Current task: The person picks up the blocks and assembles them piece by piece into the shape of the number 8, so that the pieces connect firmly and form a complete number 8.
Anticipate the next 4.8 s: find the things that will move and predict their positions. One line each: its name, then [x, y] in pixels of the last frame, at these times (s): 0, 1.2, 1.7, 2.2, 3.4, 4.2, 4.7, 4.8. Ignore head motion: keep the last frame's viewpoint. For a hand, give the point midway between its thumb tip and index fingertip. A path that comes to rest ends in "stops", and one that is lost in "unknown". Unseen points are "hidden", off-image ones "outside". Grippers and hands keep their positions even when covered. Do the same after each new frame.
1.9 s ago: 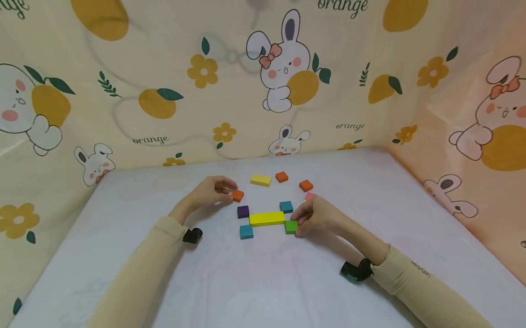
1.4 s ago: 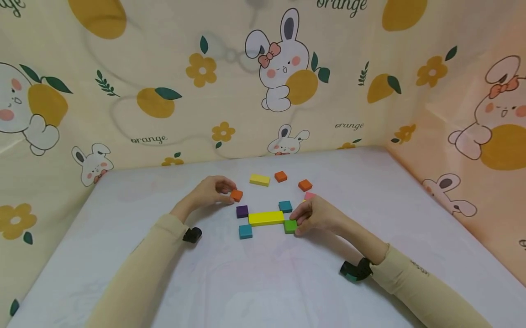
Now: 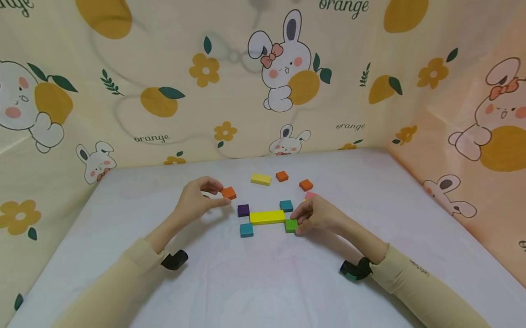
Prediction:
small orange square block: [228, 193] [240, 237] [244, 247] [250, 245] stops
left hand: [231, 195] [243, 239] [246, 248] [251, 247] [255, 244] [244, 220] [245, 224] [246, 225]

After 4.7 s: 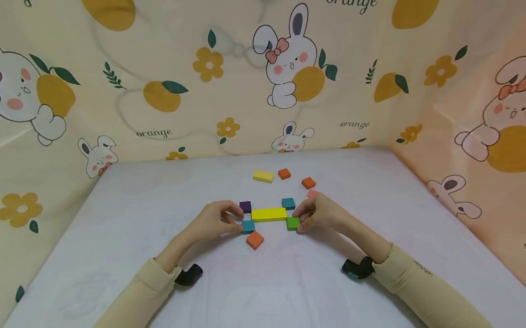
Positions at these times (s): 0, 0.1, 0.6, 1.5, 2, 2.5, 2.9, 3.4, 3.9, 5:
small orange square block: [308, 183] [308, 183] [308, 183] [308, 183] [308, 183] [308, 183] [308, 183] [308, 183] [309, 182] [319, 181]
right hand: [300, 222] [300, 222] [300, 222] [302, 221] [319, 191] [326, 177] [314, 180] [314, 181] [314, 181] [325, 181]

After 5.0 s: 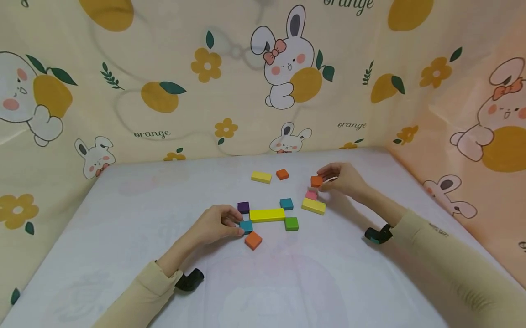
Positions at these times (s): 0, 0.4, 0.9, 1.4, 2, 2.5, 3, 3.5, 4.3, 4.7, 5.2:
small orange square block: [316, 181] [312, 193] [303, 207] [302, 222] [300, 230] [298, 234] [295, 239] [290, 238] stops
right hand: [322, 181] [318, 194] [309, 208] [308, 223] [307, 231] [304, 236] [303, 240] [299, 238] [298, 238] [302, 226] [312, 192]

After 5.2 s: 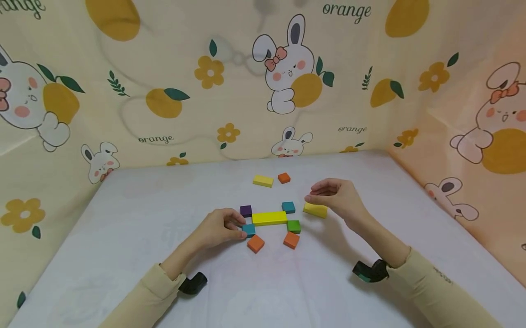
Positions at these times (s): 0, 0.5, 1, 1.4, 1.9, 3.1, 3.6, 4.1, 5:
pale yellow rectangular block: [316, 210] [316, 210] [316, 210] [316, 210] [316, 210] [315, 209] [316, 209] [315, 210] [280, 242]
right hand: [313, 195] [315, 196] [320, 199] [322, 203] [322, 206] [324, 209] [324, 210] [324, 207] [289, 240]

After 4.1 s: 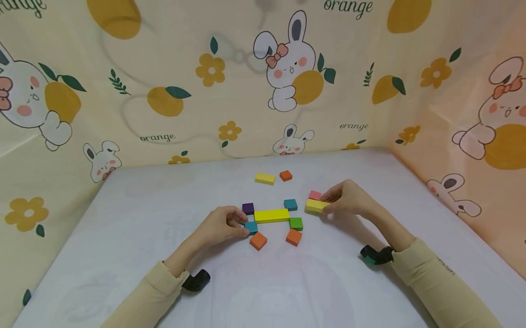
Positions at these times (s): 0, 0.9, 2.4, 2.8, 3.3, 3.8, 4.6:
pale yellow rectangular block: [317, 207] [283, 239] [276, 247] stops
left hand: [253, 226] [253, 226] [259, 232] [261, 237] [261, 239] [261, 240] [272, 242]
right hand: [326, 205] [291, 238] [284, 245] [284, 245] [284, 245] [284, 246] [301, 233]

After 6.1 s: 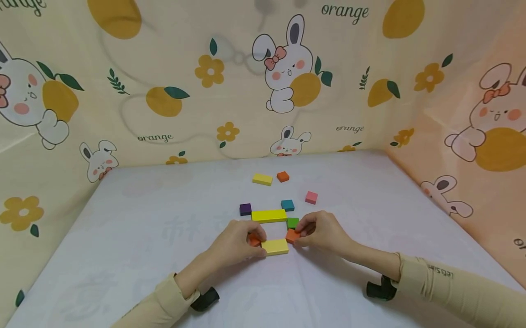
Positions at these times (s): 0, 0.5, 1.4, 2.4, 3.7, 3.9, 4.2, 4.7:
left hand: [272, 248] [258, 220] [248, 207] stops
right hand: [300, 238] [301, 238] [301, 236] [315, 186] [319, 190] [318, 191] [317, 193] [316, 196]

